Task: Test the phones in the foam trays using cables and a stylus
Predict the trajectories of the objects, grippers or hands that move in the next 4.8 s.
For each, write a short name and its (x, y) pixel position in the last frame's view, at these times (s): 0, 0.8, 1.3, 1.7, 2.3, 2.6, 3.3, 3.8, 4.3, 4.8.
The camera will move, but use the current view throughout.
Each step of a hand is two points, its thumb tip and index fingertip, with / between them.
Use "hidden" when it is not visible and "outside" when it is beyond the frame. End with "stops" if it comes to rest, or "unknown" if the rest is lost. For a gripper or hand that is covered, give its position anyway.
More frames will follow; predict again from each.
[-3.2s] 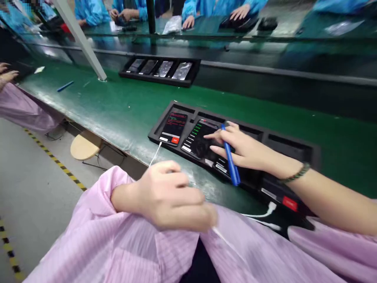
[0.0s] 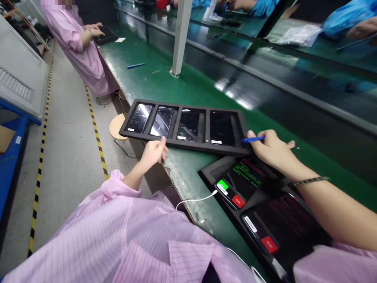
blue stylus pen: (253, 139) (232, 118) (225, 142) (219, 125) (222, 124) (217, 125) (220, 128) (226, 137) (234, 133) (238, 133)
black foam tray with four phones: (184, 126) (177, 121) stops
left hand: (161, 134)/(164, 144) (187, 128)/(181, 117) (188, 135)/(181, 127) (169, 126)/(164, 115) (190, 126)/(183, 118) (191, 126)/(183, 119) (184, 120)/(178, 113) (177, 125)/(172, 116) (152, 133)/(149, 122) (144, 123)/(140, 113)
right hand: (243, 132)/(257, 139) (227, 117)/(236, 117) (214, 141)/(223, 140) (209, 126)/(216, 121) (209, 126)/(219, 121) (204, 127)/(214, 122) (208, 130)/(217, 126) (213, 136)/(219, 132) (222, 134)/(233, 130) (228, 133)/(240, 129)

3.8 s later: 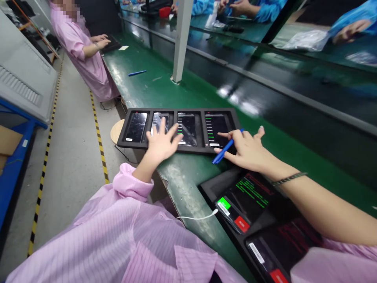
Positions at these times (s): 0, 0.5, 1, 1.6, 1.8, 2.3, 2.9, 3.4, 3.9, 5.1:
blue stylus pen: (227, 147) (236, 144) (240, 144) (220, 134) (219, 133) (221, 135) (192, 132) (169, 131) (226, 120) (226, 115)
left hand: (176, 133)/(171, 124) (150, 141)/(148, 129) (142, 130)/(139, 120) (133, 132)/(128, 121) (124, 124)/(120, 118) (131, 127)/(127, 121) (135, 126)/(132, 120) (135, 126)/(133, 121) (136, 127)/(135, 122) (145, 121)/(131, 103)
right hand: (213, 146)/(220, 142) (222, 145)/(235, 140) (229, 144)/(242, 139) (206, 134)/(213, 128) (207, 132)/(214, 127) (210, 134)/(217, 130) (182, 133)/(188, 125) (159, 135)/(163, 125) (213, 122)/(221, 114) (218, 115)/(228, 114)

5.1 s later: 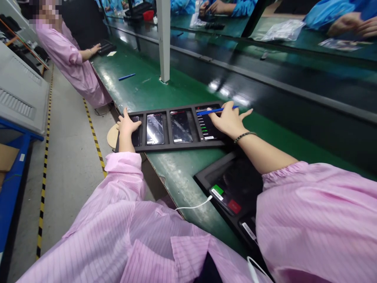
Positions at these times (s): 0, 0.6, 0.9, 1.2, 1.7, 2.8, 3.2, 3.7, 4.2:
blue stylus pen: (216, 110) (217, 115) (217, 115) (219, 115) (207, 114) (373, 174) outside (270, 263) (243, 207)
left hand: (140, 123)/(125, 107) (140, 123)/(125, 108) (140, 125)/(125, 108) (141, 128)/(126, 109) (153, 118)/(139, 102) (185, 126)/(178, 107) (221, 197)/(234, 186) (202, 190)/(206, 168) (112, 131)/(108, 126)
right hand: (208, 110)/(217, 109) (214, 119)/(218, 114) (215, 121)/(219, 114) (216, 121)/(221, 115) (202, 118)/(207, 112) (312, 165)/(362, 159) (266, 265)/(286, 264) (246, 244)/(257, 223) (225, 211)/(234, 190)

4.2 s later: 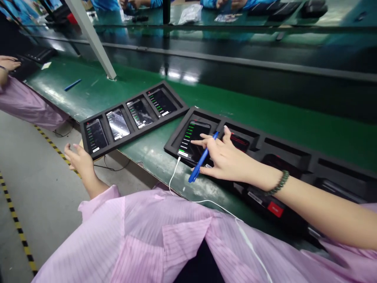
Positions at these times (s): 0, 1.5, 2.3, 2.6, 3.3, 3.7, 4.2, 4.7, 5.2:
blue stylus pen: (203, 157) (162, 109) (131, 124) (179, 115) outside (207, 157) (243, 155) (239, 167) (242, 167)
black foam tray with four phones: (131, 119) (134, 120) (139, 120) (136, 118) (132, 118) stops
thin white cable: (171, 186) (171, 186) (171, 186) (171, 186) (172, 195) (174, 197) (171, 182) stops
left hand: (76, 146)/(70, 142) (94, 138)/(93, 134) (92, 139)/(96, 136) (91, 139)/(92, 135) (182, 160)/(171, 165) (177, 157)/(172, 161) (181, 159)/(173, 165) stops
right hand: (193, 167)/(194, 148) (161, 113)/(155, 104) (133, 127)/(125, 122) (167, 120)/(156, 112) (332, 218)/(296, 211) (198, 152)/(191, 146) (203, 151)/(200, 156) (204, 157)/(204, 164) (205, 159)/(205, 165)

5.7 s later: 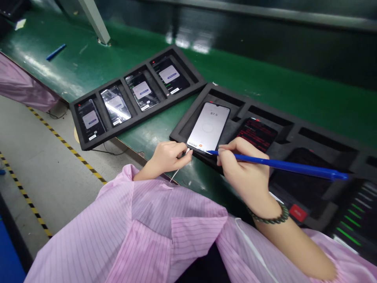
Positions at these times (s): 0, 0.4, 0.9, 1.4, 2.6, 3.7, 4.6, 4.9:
blue stylus pen: (278, 164) (301, 168) (212, 88) (197, 83) (145, 111) (163, 94) (270, 95) (213, 147)
left hand: (190, 150)/(181, 158) (192, 152)/(183, 157) (104, 124)/(106, 125) (88, 128)/(87, 124) (95, 132)/(95, 124) (91, 134)/(87, 124) (93, 132)/(82, 119) (183, 148)/(176, 150)
right hand: (223, 152)/(222, 160) (239, 151)/(236, 160) (191, 88)/(187, 88) (184, 86)/(177, 85) (137, 112)/(130, 111) (158, 97)/(151, 95) (219, 100)/(202, 97) (201, 139)/(191, 135)

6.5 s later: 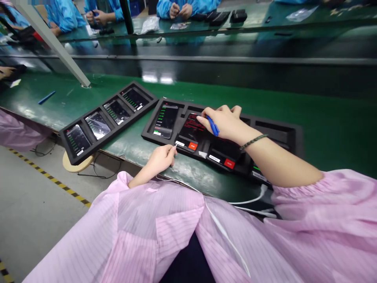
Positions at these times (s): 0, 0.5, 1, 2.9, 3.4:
thin white cable: (168, 179) (167, 179) (172, 181) (167, 167) (167, 167)
left hand: (174, 149)/(175, 157) (175, 148)/(177, 157) (178, 149)/(178, 161) outside (146, 180)/(148, 187)

